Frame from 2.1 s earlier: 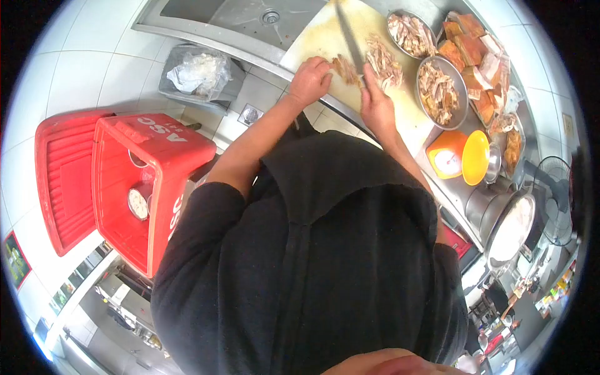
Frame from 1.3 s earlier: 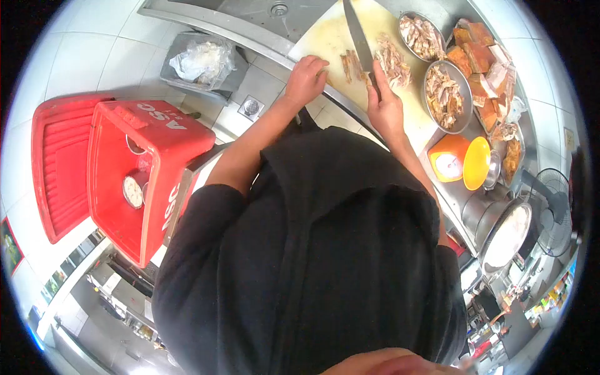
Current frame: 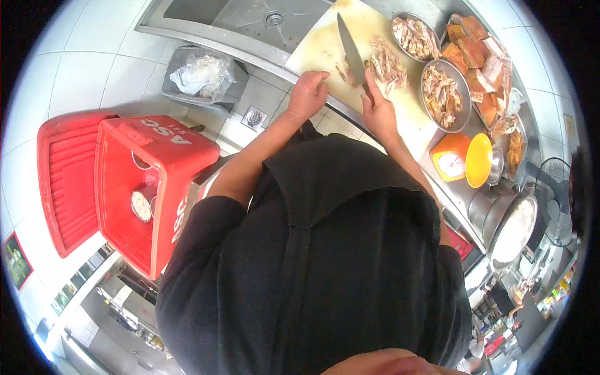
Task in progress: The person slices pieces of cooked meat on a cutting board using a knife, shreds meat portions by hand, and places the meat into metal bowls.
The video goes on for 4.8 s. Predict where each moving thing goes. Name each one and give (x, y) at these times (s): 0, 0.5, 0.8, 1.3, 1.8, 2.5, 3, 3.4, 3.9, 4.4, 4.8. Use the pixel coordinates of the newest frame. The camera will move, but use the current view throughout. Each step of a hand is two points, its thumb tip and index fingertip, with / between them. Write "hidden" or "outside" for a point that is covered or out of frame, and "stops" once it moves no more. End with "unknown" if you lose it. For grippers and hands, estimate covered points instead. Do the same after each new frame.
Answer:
large kitchen knife: (353, 56) (397, 60) (379, 82) (376, 74) (385, 69) (376, 62) (353, 58) (346, 55) (378, 62) (364, 56) (375, 51)
browned piece of cooked meat: (345, 72) (387, 69) hidden hidden hidden hidden hidden hidden hidden hidden hidden
pale piece of cooked meat: hidden hidden hidden hidden (450, 92) (342, 70) (345, 73) (343, 72) hidden hidden hidden
left hand: (323, 86)/(326, 76) (318, 76)/(322, 67) (345, 66)/(350, 57) (448, 101)/(457, 100) (448, 92)/(450, 92) (336, 73)/(334, 64) (336, 81)/(343, 75) (332, 82)/(338, 75) (316, 72)/(322, 64) (419, 76)/(426, 70) (456, 92)/(464, 84)
right hand: (361, 99)/(363, 72) (402, 103)/(407, 81) (390, 120)/(390, 97) (388, 122)/(385, 102) (393, 120)/(391, 99) (384, 107)/(389, 82) (365, 90)/(365, 65) (361, 91)/(361, 65) (385, 95)/(387, 72) (378, 109)/(377, 86) (386, 117)/(381, 98)

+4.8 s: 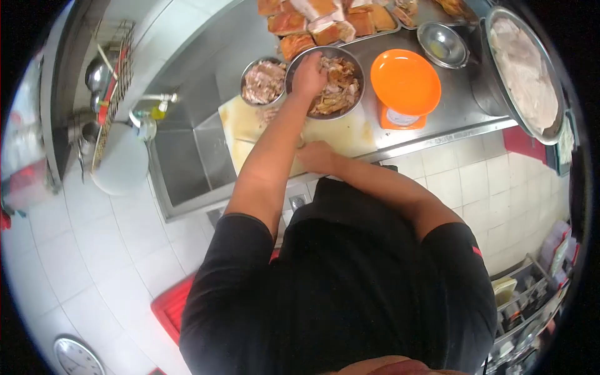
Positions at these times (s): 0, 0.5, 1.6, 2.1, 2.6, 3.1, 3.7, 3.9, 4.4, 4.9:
large kitchen knife: (249, 142) (256, 143) (263, 146) (243, 162) (258, 163) (269, 147) (252, 140) (252, 139) (278, 143) (265, 145)
pinkish chunk of cooked meat: hidden hidden hidden hidden hidden hidden hidden hidden (246, 134) (261, 172)
left hand: (325, 67)/(319, 52) (319, 70)/(314, 60) (273, 166)/(274, 161) (265, 179)/(262, 174) (257, 176)/(254, 170) (257, 147)/(252, 140) (336, 64)/(338, 56) (330, 58)/(334, 53) (253, 125)/(252, 118) (273, 171)/(267, 163)
right hand: (308, 160)/(292, 153) (303, 158)/(301, 155) (297, 157)/(278, 144) (279, 172)/(258, 162) (292, 169)/(273, 160) (301, 160)/(281, 150) (307, 155)/(295, 150) (308, 153)/(296, 147) (300, 149)/(282, 136) (298, 156)/(279, 142)

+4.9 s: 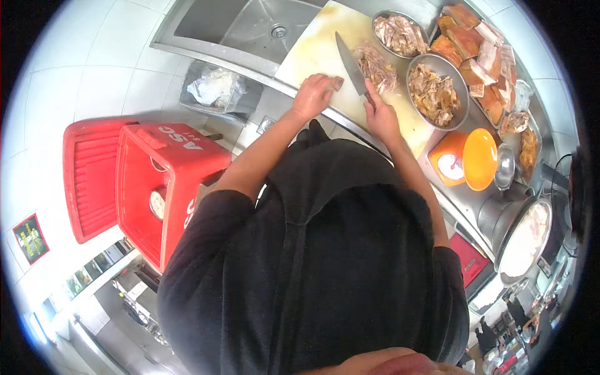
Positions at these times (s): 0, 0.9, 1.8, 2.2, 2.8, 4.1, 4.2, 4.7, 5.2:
large kitchen knife: (352, 68) (345, 67) (339, 64) (337, 49) (333, 80) (357, 49) (356, 50) (350, 58) (352, 69)
long golden piece of cooked meat: hidden hidden hidden hidden hidden hidden (462, 95) (418, 64) (327, 71)
left hand: (331, 91)/(337, 82) (339, 90)/(339, 86) (318, 85)/(317, 79) (317, 87)/(317, 82) (313, 83)/(313, 77) (454, 96)/(460, 97) (457, 92)/(461, 91) (413, 58)/(411, 45) (316, 67)/(316, 63)
right hand: (366, 106)/(367, 81) (359, 102)/(359, 75) (357, 98)/(354, 71) (352, 93)/(353, 65) (354, 111)/(349, 87) (375, 116)/(369, 89) (374, 115)/(368, 90) (370, 108)/(366, 85) (365, 106)/(367, 80)

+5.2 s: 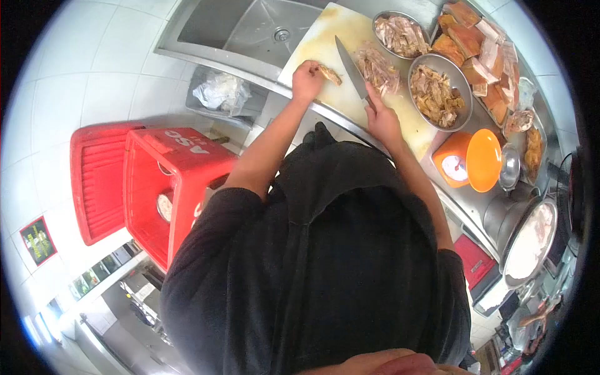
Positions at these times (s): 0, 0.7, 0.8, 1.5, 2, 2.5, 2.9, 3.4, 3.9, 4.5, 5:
large kitchen knife: (353, 72) (329, 64) (330, 52) (313, 53) (323, 45) (352, 59) (344, 47) (351, 58) (342, 59) (346, 55) (345, 39)
long golden piece of cooked meat: (329, 74) (328, 77) (330, 77) (324, 76) (326, 76) (329, 78) (334, 75) (344, 75) (326, 74) stops
left hand: (318, 71)/(318, 66) (319, 75)/(319, 70) (318, 75)/(318, 71) (316, 74)/(316, 70) (313, 77)/(314, 73) (323, 78)/(327, 75) (328, 79)/(332, 75) (337, 77)/(338, 76) (323, 70)/(323, 67) (308, 53)/(312, 48) (332, 58)/(334, 59)
right hand: (367, 109)/(368, 83) (350, 96)/(345, 71) (349, 92)/(347, 64) (334, 92)/(328, 67) (339, 82)/(338, 53) (361, 94)/(366, 68) (356, 82)/(356, 54) (356, 100)/(362, 75) (359, 94)/(357, 69) (354, 95)/(359, 70) (352, 79)/(358, 54)

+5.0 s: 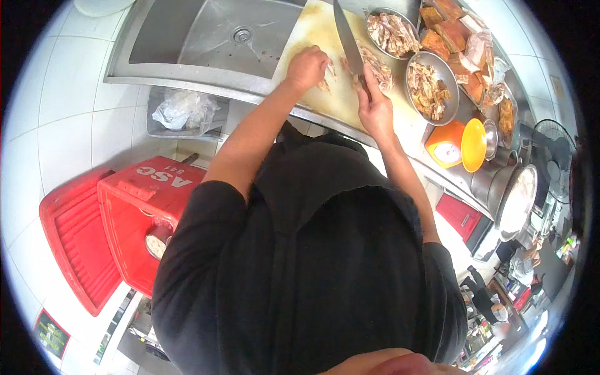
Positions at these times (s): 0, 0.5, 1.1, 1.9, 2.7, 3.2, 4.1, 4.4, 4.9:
large kitchen knife: (351, 47) (339, 51) (345, 67) (334, 60) (318, 69) (373, 67) (371, 101) (362, 79) (359, 83)
long golden piece of cooked meat: (323, 85) (320, 83) (327, 84) (318, 83) (311, 89) (356, 66) hidden hidden hidden
left hand: (325, 62)/(327, 63) (315, 78)/(315, 74) (323, 82)/(325, 78) (304, 90)/(305, 87) (276, 81)/(274, 75) (281, 65)/(277, 54) (412, 83)/(421, 76) (432, 95)/(440, 91) (430, 90)/(434, 85)
right hand: (360, 90)/(367, 64) (349, 89)/(353, 63) (353, 101)/(358, 78) (346, 102)/(352, 76) (334, 110)/(332, 84) (382, 108)/(388, 85) (379, 132)/(377, 111) stops

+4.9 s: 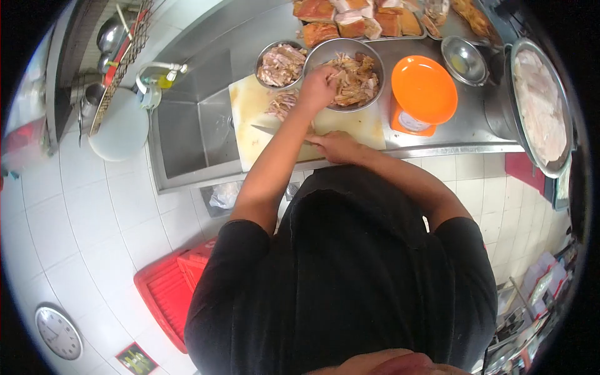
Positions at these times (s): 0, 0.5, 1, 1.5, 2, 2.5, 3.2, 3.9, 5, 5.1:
large kitchen knife: (272, 131) (283, 128) (242, 133) (236, 135) (239, 137) (259, 126) (256, 129) (257, 127) (248, 135) (236, 138)
tan strip of cooked meat: (335, 77) (271, 145) (257, 151) (256, 151) (255, 153) hidden hidden hidden hidden hidden
thin sliver of cooked meat: hidden hidden hidden hidden hidden hidden hidden (323, 64) (263, 153) (263, 153)
left hand: (333, 81)/(333, 73) (274, 144)/(275, 137) (265, 149)/(263, 145) (266, 149)/(266, 147) (254, 156)/(252, 153) (243, 160)/(242, 156) (323, 74)/(322, 62) (323, 63)/(319, 56) (261, 162)/(258, 154) (260, 164)/(257, 155)
right hand: (319, 150)/(302, 139) (309, 147)/(298, 128) (278, 151)/(259, 137) (272, 152)/(253, 139) (274, 153)/(255, 140) (296, 142)/(277, 129) (304, 149)/(285, 137) (302, 144)/(293, 137) (285, 149)/(267, 136) (273, 155)/(254, 141)

